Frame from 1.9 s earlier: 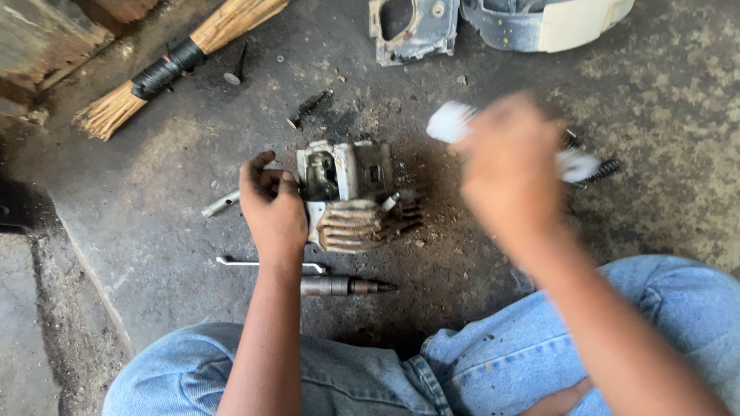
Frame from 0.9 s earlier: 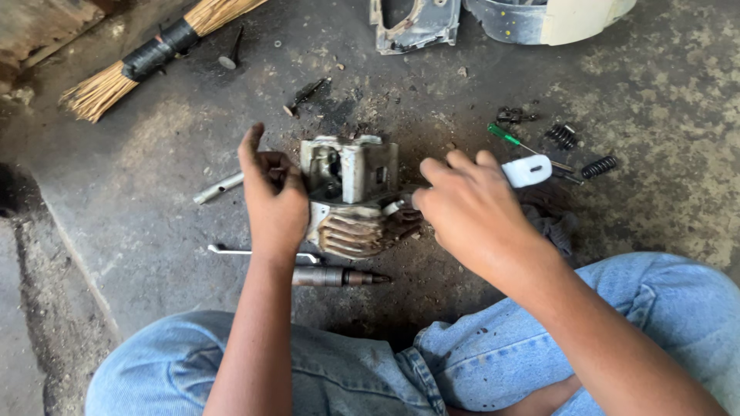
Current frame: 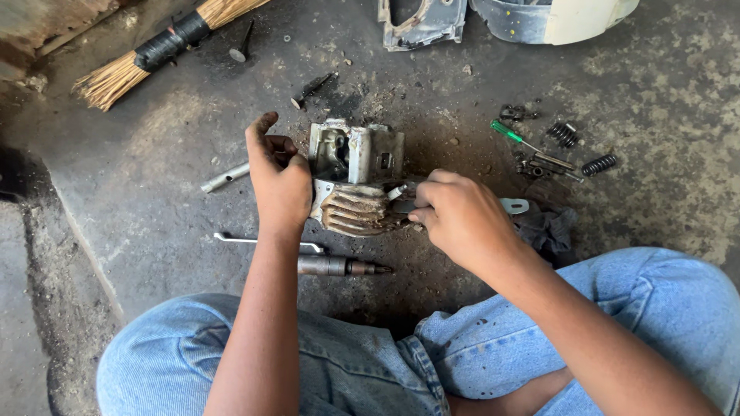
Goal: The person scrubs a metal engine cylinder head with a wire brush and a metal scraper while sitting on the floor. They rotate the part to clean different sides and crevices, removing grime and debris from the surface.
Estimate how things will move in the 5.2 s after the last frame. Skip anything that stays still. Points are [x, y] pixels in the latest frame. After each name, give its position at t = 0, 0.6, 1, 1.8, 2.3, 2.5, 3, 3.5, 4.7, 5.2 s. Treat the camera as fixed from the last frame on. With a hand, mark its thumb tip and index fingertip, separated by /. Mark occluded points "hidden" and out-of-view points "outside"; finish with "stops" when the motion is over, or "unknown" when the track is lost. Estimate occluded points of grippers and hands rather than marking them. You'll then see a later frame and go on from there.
flat metal scraper: [506, 206] [509, 196] [490, 181] [478, 183] [502, 197] [397, 222] [512, 245] [491, 241] [415, 231] [491, 243]
left hand: [294, 161]/[274, 115] [297, 171]/[284, 128] [306, 168]/[292, 129] [302, 168]/[285, 124] [294, 165]/[270, 113] [295, 165]/[273, 119] [297, 169]/[282, 130] [292, 171]/[283, 135] [292, 171]/[281, 153] [293, 163]/[275, 144]
right hand: [412, 217]/[426, 212] [426, 213]/[429, 210] [428, 218]/[418, 209] [426, 222]/[421, 220] [415, 219]/[424, 213] [405, 227]/[424, 226] [423, 223]/[426, 221] [421, 248]/[399, 231] [422, 242]/[422, 231] [415, 232]/[414, 234]

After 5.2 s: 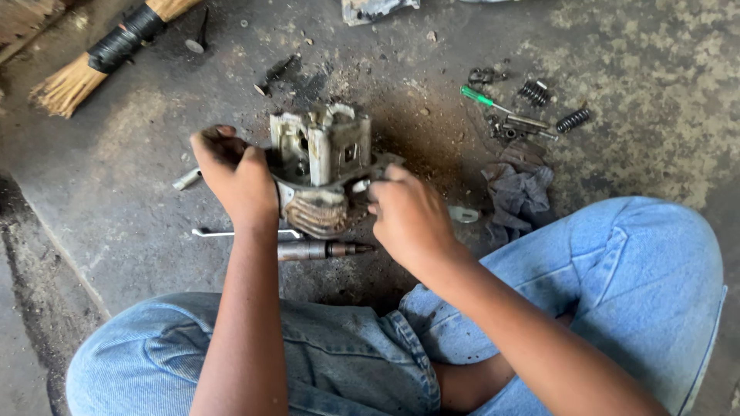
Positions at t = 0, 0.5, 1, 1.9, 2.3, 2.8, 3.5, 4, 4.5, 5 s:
finned metal engine cylinder head: [321, 171] [325, 173] [322, 176] [324, 175] [321, 175] [326, 176] [320, 167] [317, 175] [325, 182] [338, 170]
flat metal scraper: [459, 214] [477, 197] [462, 209] [471, 214] [469, 212] [469, 211] [466, 211] [366, 225] [404, 182] [443, 137]
left hand: [252, 155]/[231, 136] [253, 152]/[233, 132] [253, 159]/[228, 142] [252, 154]/[229, 136] [250, 156]/[228, 139] [254, 157]/[234, 140] [245, 149]/[222, 135] [242, 154]/[216, 145] [243, 159]/[242, 158] [286, 132]/[283, 124]
right hand: [383, 211]/[383, 213] [390, 212]/[390, 208] [380, 206]/[385, 204] [376, 214]/[389, 217] [372, 215]/[385, 220] [367, 205]/[382, 209] [373, 209]/[377, 207] [369, 239]/[378, 222] [421, 159]/[427, 177] [408, 171]/[408, 171]

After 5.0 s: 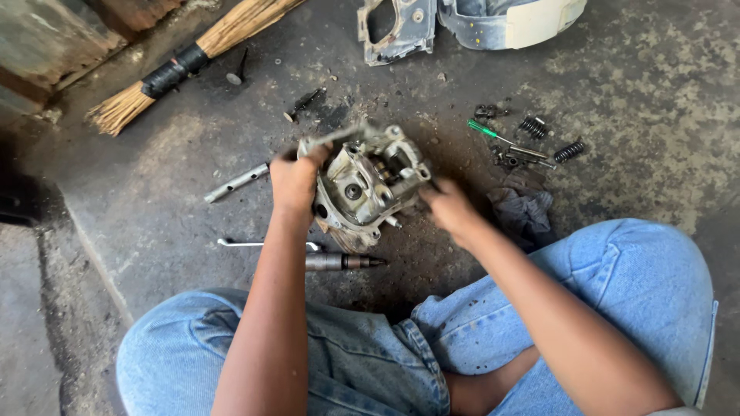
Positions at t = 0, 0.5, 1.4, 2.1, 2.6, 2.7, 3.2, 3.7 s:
finned metal engine cylinder head: [363, 183] [385, 124] [375, 148] [377, 157] [391, 162] [394, 159] [388, 140] [364, 128]
flat metal scraper: [459, 154] [494, 117] [476, 139] [466, 151] [466, 153] [472, 144] [462, 126] [435, 96]
left hand: [325, 145]/[321, 139] [359, 119]/[295, 40] [347, 155]/[302, 94] [340, 142]/[333, 139] [343, 153]/[351, 174] [346, 154]/[354, 181] [323, 135]/[341, 172] [306, 154]/[310, 162]
right hand: [424, 188]/[423, 189] [463, 122]/[464, 124] [441, 145]/[448, 139] [434, 156]/[439, 157] [443, 152]/[447, 169] [453, 148]/[453, 164] [442, 119]/[441, 151] [407, 93]/[433, 98]

